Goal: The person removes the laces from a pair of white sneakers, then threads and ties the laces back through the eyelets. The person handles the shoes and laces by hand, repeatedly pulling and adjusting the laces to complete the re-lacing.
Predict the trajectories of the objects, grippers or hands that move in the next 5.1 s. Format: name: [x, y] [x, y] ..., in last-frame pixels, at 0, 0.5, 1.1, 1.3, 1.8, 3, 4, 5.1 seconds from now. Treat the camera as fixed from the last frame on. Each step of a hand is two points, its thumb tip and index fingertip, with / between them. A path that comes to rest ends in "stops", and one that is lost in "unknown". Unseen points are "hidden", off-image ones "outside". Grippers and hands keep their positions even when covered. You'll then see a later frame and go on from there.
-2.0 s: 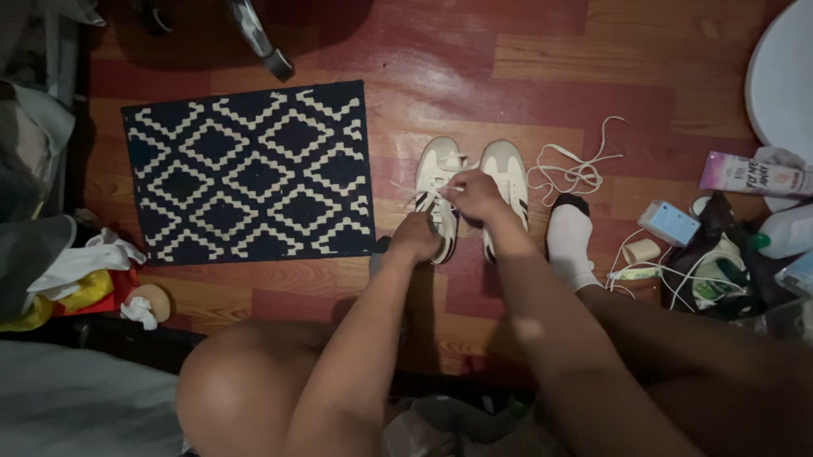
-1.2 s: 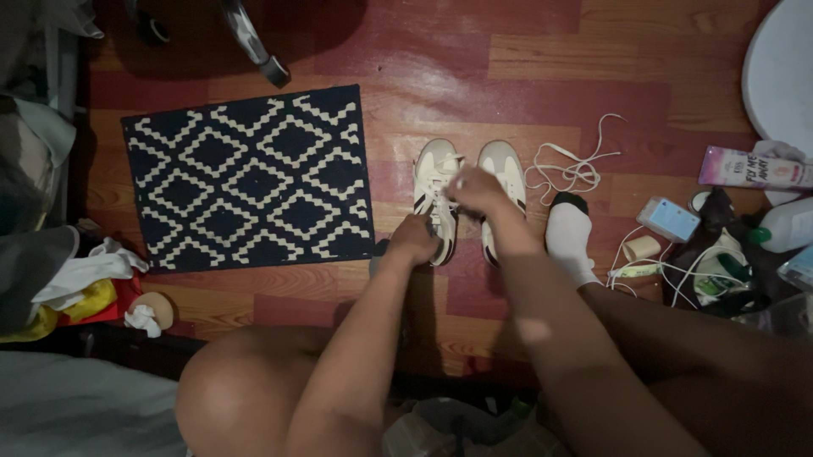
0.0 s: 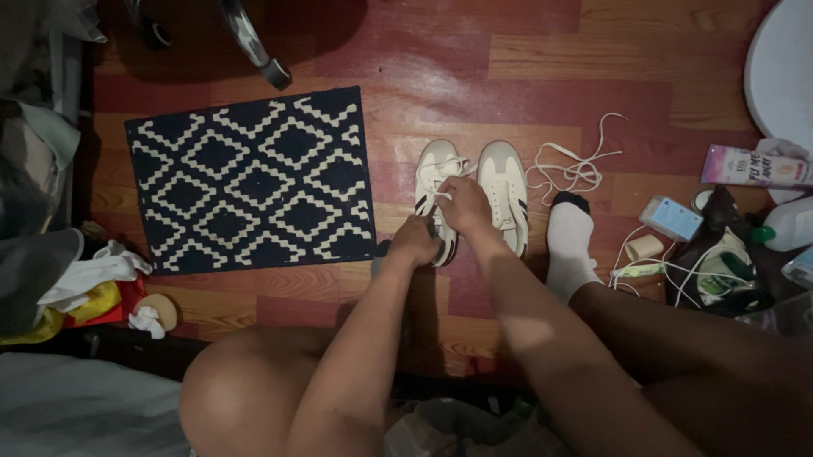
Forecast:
white shoelace: [445, 182] [463, 170] [447, 178] [447, 178] [449, 177] [451, 178] [439, 209] [421, 185]
left hand: [439, 242]/[429, 223] [435, 233]/[434, 229] [428, 205]/[424, 193] [427, 206]/[425, 195] [424, 193]/[423, 194] [433, 198]/[429, 210] [371, 205]/[363, 199] [380, 152]/[370, 143]
right hand: [440, 200]/[443, 193] [468, 139]/[477, 134] [439, 215]/[464, 189] [434, 225]/[449, 212] [440, 224]/[453, 222] [441, 223]/[446, 204] [437, 220]/[454, 219] [441, 190]/[442, 181]

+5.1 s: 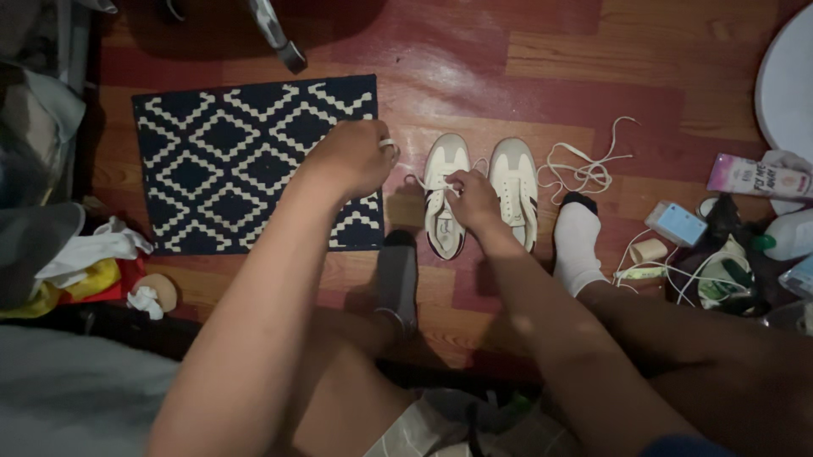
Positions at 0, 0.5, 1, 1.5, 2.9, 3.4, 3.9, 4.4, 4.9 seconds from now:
white sneaker with black stripes: [443, 197] [442, 198] [444, 201] [445, 202] [439, 203] [435, 202] [429, 212] [439, 195] [436, 196]
white shoelace: [429, 185] [423, 187] [428, 184] [433, 185] [430, 191] [424, 188] [426, 170] [436, 181] [433, 169]
left hand: [393, 148]/[383, 139] [391, 157]/[385, 151] [392, 159]/[386, 149] [401, 165]/[387, 153] [397, 170]/[394, 167] [387, 166]/[402, 159] [389, 173]/[403, 167] [394, 175]/[405, 168] [399, 177]/[409, 170]
right hand: [448, 193]/[449, 183] [452, 187]/[451, 187] [454, 182]/[456, 181] [453, 192]/[457, 191] [446, 192]/[454, 191] [446, 199]/[455, 190] [442, 155]/[441, 138] [445, 182]/[456, 178] [440, 188]/[446, 177]

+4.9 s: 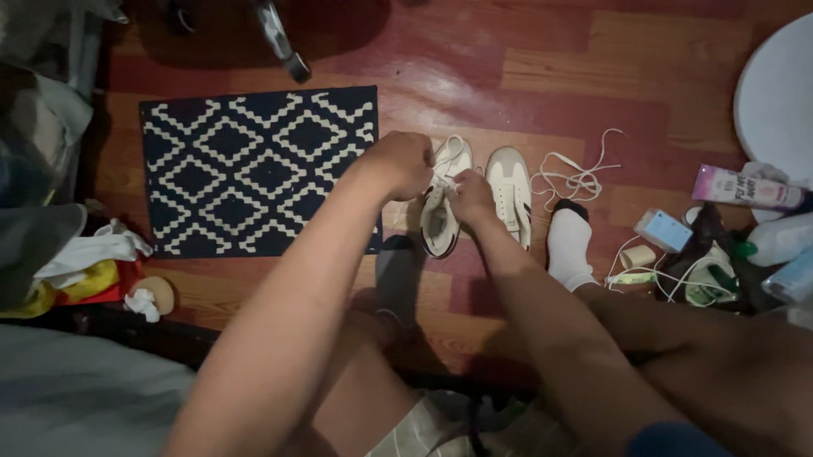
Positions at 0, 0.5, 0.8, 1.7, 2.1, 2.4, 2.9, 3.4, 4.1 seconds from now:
white sneaker with black stripes: [445, 199] [450, 194] [454, 194] [453, 182] [445, 186] [444, 186] [440, 189] [439, 195] [437, 195]
white shoelace: [446, 170] [452, 173] [462, 157] [468, 168] [470, 164] [471, 164] [462, 169] [451, 170] [452, 161]
left hand: [418, 172]/[427, 166] [414, 198]/[411, 187] [431, 209]/[440, 196] [447, 197]/[448, 178] [443, 189]/[441, 180] [444, 186]/[438, 188] [443, 180]/[434, 187] [439, 178]/[431, 187] [411, 182]/[403, 182]
right hand: [449, 192]/[454, 182] [462, 176]/[464, 177] [472, 120]/[469, 120] [450, 194]/[463, 187] [440, 211]/[456, 192] [440, 212]/[458, 195] [445, 207]/[463, 191] [446, 213]/[464, 201] [440, 210]/[460, 201]

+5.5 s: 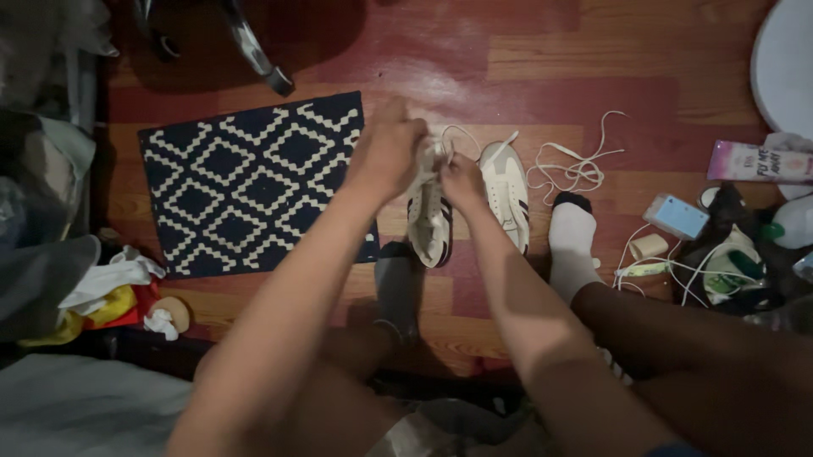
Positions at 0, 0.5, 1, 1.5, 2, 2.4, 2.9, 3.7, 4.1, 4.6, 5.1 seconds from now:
white sneaker with black stripes: [429, 207] [429, 207] [431, 197] [427, 190] [428, 195] [427, 196] [430, 192] [423, 184] stops
white shoelace: [434, 155] [408, 95] [465, 136] [457, 154] [423, 167] [397, 187] [419, 183] [423, 182] [427, 179] [426, 176] [413, 173]
left hand: [424, 139]/[424, 134] [347, 97]/[331, 88] [424, 197]/[419, 172] [426, 190]/[425, 183] [367, 104]/[371, 111] [335, 168]/[317, 160] [419, 240]/[427, 199] [441, 241]/[431, 194] [445, 241]/[436, 191] stops
right hand: [442, 159]/[436, 163] [449, 106]/[447, 123] [456, 149]/[481, 124] [429, 215]/[446, 187] [424, 214]/[447, 189] [422, 215]/[447, 191] [434, 180]/[433, 171] [432, 177]/[432, 175] [436, 179]/[437, 172] [434, 174]/[438, 171] [413, 158]/[420, 158]

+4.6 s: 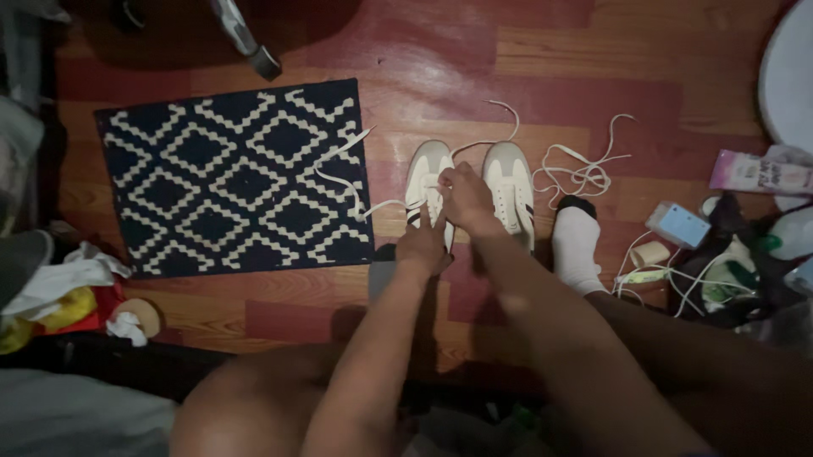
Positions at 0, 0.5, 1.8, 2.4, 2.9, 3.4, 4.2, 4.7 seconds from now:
white shoelace: [429, 190] [418, 190] [448, 191] [441, 200] [444, 185] stops
left hand: [449, 263]/[442, 208] [450, 263]/[444, 210] [444, 255]/[441, 213] [448, 256]/[443, 216] [446, 258]/[445, 212] [449, 259]/[450, 210] [448, 262]/[442, 223] [445, 252]/[445, 227]
right hand: [439, 189]/[442, 186] [419, 173]/[426, 173] [464, 83]/[458, 95] [435, 191]/[447, 200] [444, 143]/[450, 162] [450, 192]/[458, 181] [451, 185]/[464, 179] [454, 182]/[461, 175]

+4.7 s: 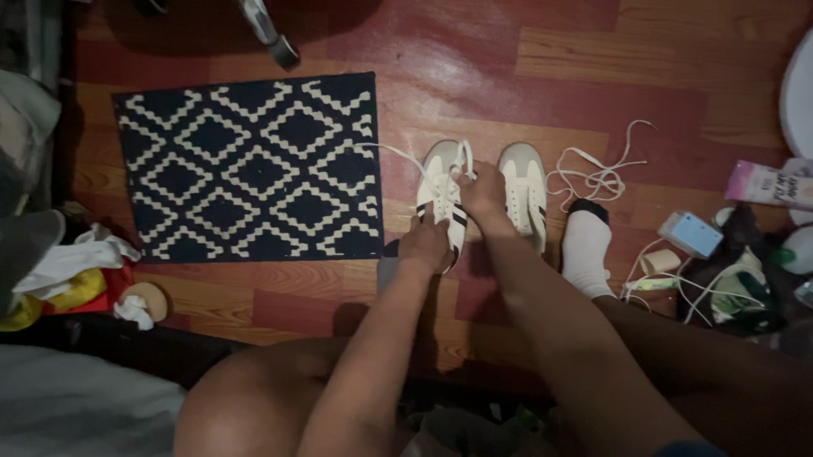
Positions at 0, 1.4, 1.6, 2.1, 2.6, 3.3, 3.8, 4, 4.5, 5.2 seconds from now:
white sneaker with black stripes: [442, 203] [446, 202] [445, 203] [445, 206] [443, 206] [439, 203] [442, 204] [454, 217] [467, 271] [467, 221]
white shoelace: [450, 174] [456, 176] [459, 176] [461, 179] [466, 176] [450, 173] [470, 122] [525, 132] [526, 320] [508, 198]
left hand: [446, 247]/[446, 221] [448, 199]/[436, 195] [449, 198]/[440, 193] [443, 194]/[444, 197] [444, 197]/[441, 198] [442, 211]/[427, 195] [443, 210]/[429, 196] [444, 224]/[428, 204] [468, 216]/[472, 216] [478, 219]/[476, 212]
right hand: [457, 176]/[464, 169] [459, 184]/[462, 177] [459, 185]/[462, 179] [459, 188]/[464, 185] [474, 179]/[477, 170] [444, 179]/[445, 172] [493, 71]/[493, 76] [631, 52]/[628, 67] [601, 222]/[554, 261] [477, 203]/[480, 189]

